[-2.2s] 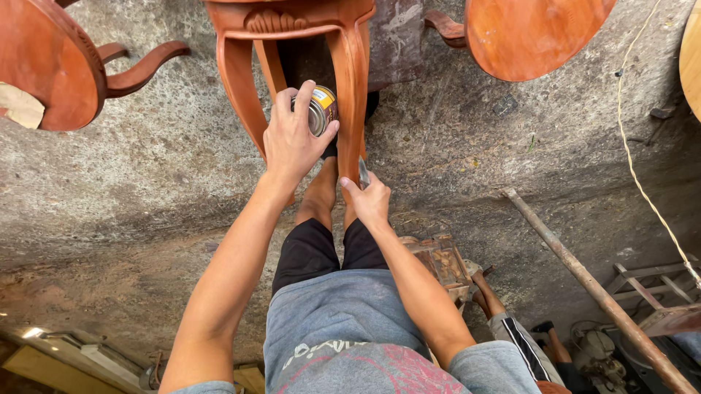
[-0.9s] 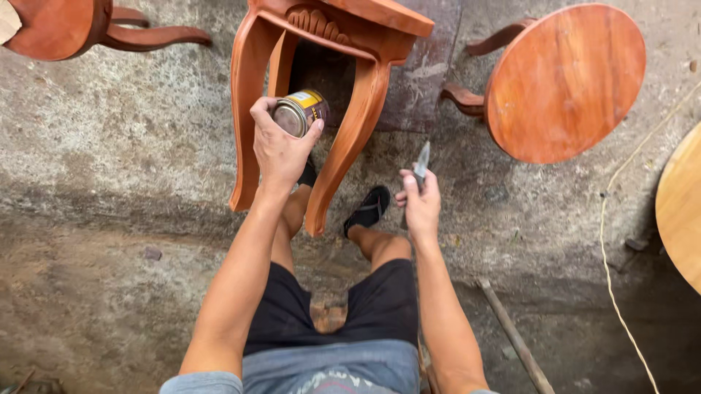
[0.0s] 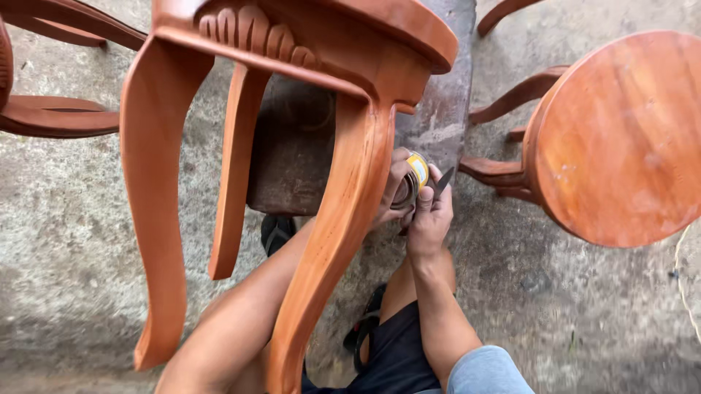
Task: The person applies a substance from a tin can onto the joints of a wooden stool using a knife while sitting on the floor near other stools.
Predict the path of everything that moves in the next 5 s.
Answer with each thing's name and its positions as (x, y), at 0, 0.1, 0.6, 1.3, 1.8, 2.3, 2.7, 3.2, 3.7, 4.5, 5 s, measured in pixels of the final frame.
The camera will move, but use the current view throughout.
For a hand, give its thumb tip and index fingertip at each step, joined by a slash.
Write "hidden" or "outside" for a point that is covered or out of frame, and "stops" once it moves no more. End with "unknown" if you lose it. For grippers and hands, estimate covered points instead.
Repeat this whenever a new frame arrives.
small tin can with yellow label: (409, 180) (413, 189) (417, 200) (392, 184) (388, 183) (413, 207) stops
round metal can lid: (401, 189) (407, 196) (404, 192) (393, 180) (389, 180) (384, 183) (387, 177) (395, 184) (401, 180) (404, 188) (407, 196)
small dark-handled knife: (437, 192) (442, 191) (436, 191) (447, 188) (426, 205) (460, 232) (473, 263) (467, 242) (462, 235) (459, 234) (448, 217)
left hand: (419, 222)/(424, 174) (418, 222)/(426, 176) (410, 220)/(417, 173) (394, 203)/(406, 162) (391, 202)/(406, 161) (385, 197)/(404, 158) (381, 196)/(405, 160) (392, 206)/(414, 168) (403, 203)/(416, 162) (408, 215)/(426, 172) (409, 220)/(432, 178)
right hand: (429, 193)/(430, 171) (433, 190)/(429, 169) (436, 199)/(428, 181) (433, 192)/(448, 167) (422, 217)/(437, 196) (455, 243)/(468, 225) (470, 269)/(483, 256) (472, 252)/(478, 241) (472, 251)/(474, 236) (467, 249)/(469, 236) (460, 232)/(457, 222)

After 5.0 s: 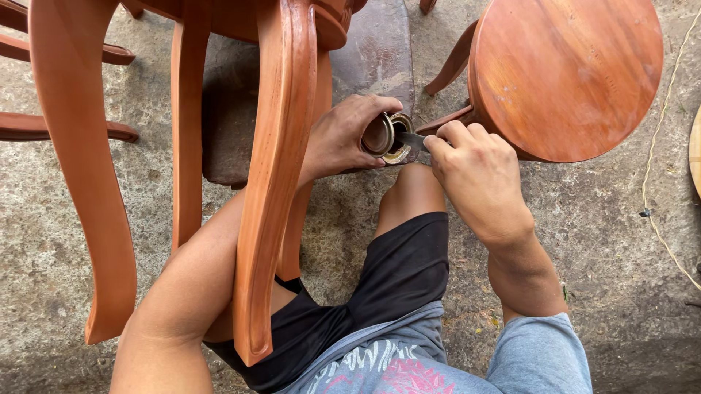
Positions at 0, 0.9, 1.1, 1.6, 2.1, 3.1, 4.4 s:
round metal can lid: (378, 135) (404, 128) (399, 122) (405, 122) hidden hidden hidden
small dark-handled knife: (422, 142) (486, 167) (482, 159) (481, 124) (426, 35) hidden outside
left hand: (386, 166)/(398, 105) (407, 157)/(418, 88) (413, 156)/(416, 92) (413, 155)/(427, 104) (415, 147)/(424, 113) (412, 156)/(419, 128) (409, 158)/(416, 129)
right hand: (438, 156)/(432, 146) (483, 179)/(491, 157) (484, 177)/(494, 155) (475, 139)/(488, 116) (431, 47)/(435, 37) outside (404, 1)/outside

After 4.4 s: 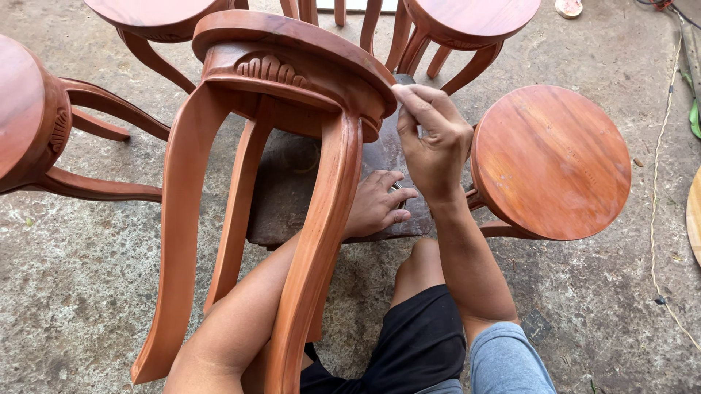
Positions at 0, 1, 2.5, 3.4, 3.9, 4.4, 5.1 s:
small tin can with yellow label: (396, 196) (396, 196) (400, 207) (423, 200) (413, 235) (386, 265) (376, 296)
round metal can lid: hidden hidden (402, 205) (425, 198) (417, 234) (391, 262) (383, 294)
small dark-handled knife: (399, 92) (375, 71) (420, 212) (437, 209) (439, 249) (414, 278) (406, 324)
carved reddish wooden stool: (274, 159) (274, 159) (308, 178) (323, 207) (346, 160) (312, 157) (249, 156)
left hand: (409, 216)/(413, 192) (408, 216)/(413, 192) (355, 202)/(354, 176) (305, 325)/(277, 273) (237, 263)/(238, 200) (242, 240)/(226, 203) (248, 249)/(225, 210)
right hand: (400, 102)/(396, 84) (392, 94)/(387, 73) (393, 225)/(410, 193) (404, 216)/(441, 184) (400, 254)/(437, 217) (379, 286)/(409, 243) (363, 321)/(400, 276)

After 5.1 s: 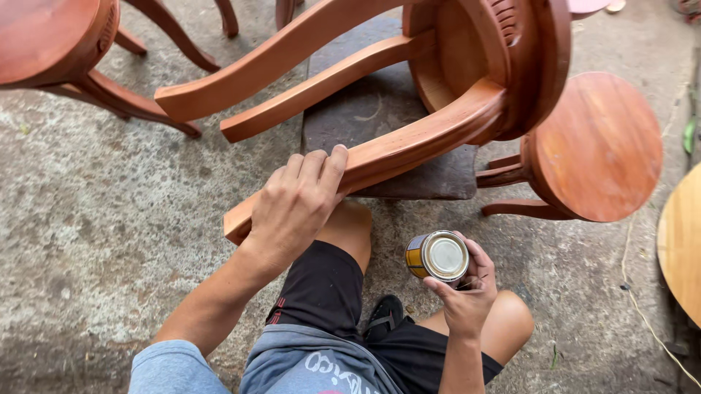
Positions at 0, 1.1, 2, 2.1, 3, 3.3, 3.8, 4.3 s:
small tin can with yellow label: (438, 256) (399, 254) (397, 241) (384, 231) (382, 217) stops
round metal can lid: (446, 255) (400, 251) (397, 240) (384, 229) (382, 215) stops
small dark-handled knife: (469, 283) (429, 270) (445, 224) (439, 217) (419, 189) (417, 187) (405, 188) (400, 190)
carved reddish wooden stool: (411, 88) (387, 94) stops
left hand: (340, 190)/(340, 143) (401, 287)/(404, 229) (417, 260)/(417, 227) (406, 249)/(399, 217) (395, 231)/(394, 197) stops
right hand: (423, 278)/(465, 241) (389, 279)/(426, 231) (442, 228)/(448, 217) (435, 217)/(439, 205) (416, 206)/(417, 186) (420, 206)/(420, 183) (406, 214)/(404, 187) (406, 218)/(402, 189)

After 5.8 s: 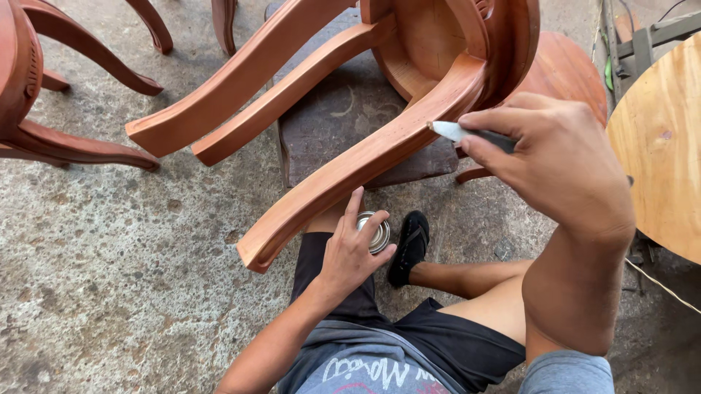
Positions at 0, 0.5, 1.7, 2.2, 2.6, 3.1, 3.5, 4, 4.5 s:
small dark-handled knife: (471, 135) (423, 152) (436, 166) (446, 168) (444, 167) (460, 168) (459, 162) (458, 166) (446, 168)
left hand: (393, 250)/(386, 218) (392, 253)/(385, 219) (378, 244)/(374, 217) (376, 245)/(372, 216) (375, 246)/(371, 217) stops
right hand: (464, 139)/(466, 114) (416, 158)/(419, 139) (427, 178)/(435, 164) (444, 184)/(449, 168) (440, 184)/(447, 166) (458, 186)/(458, 163) (458, 183)/(458, 160) (457, 188)/(458, 164) (448, 192)/(448, 165)

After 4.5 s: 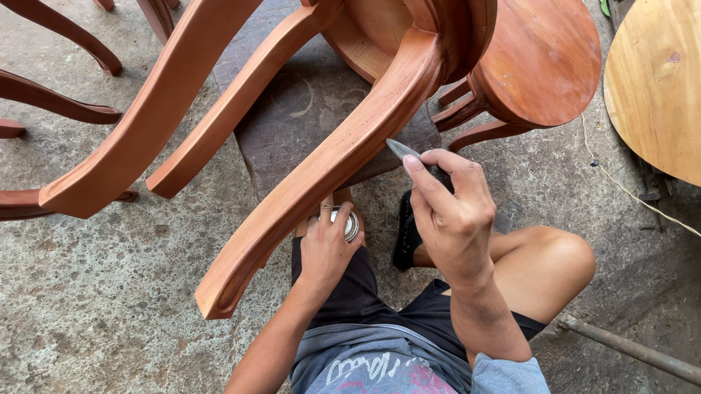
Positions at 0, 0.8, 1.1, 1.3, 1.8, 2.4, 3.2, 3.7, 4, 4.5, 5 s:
small tin can with yellow label: (345, 225) (346, 225) (346, 226) (347, 228) (344, 225) (375, 233) (414, 230) (427, 214) (428, 210) (431, 196) (450, 197)
round metal can lid: (345, 225) (346, 225) (346, 226) (347, 228) (344, 225) (366, 233) (412, 229) (425, 213) (426, 206) (433, 195) (450, 196)
small dark-handled knife: (410, 156) (412, 150) (433, 161) (450, 183) (482, 226) (421, 234) (464, 218) (438, 212) (438, 206) (455, 199) (469, 200)
left hand: (360, 235)/(349, 207) (360, 235)/(349, 208) (360, 235)/(350, 208) (361, 236)/(350, 210) (363, 236)/(351, 208) (392, 246)/(365, 209) (422, 246)/(428, 214) (438, 231)/(441, 195) (434, 234)/(441, 191) (439, 160)/(413, 124) (472, 237)/(487, 171)
right hand: (418, 182)/(410, 155) (422, 168)/(421, 151) (426, 167)/(426, 150) (428, 167)/(428, 150) (480, 233)/(483, 213) (436, 243)/(430, 230) (470, 221)/(465, 206) (452, 216)/(414, 217) (437, 219)/(412, 209) (450, 207)/(430, 202) (468, 208)/(443, 204)

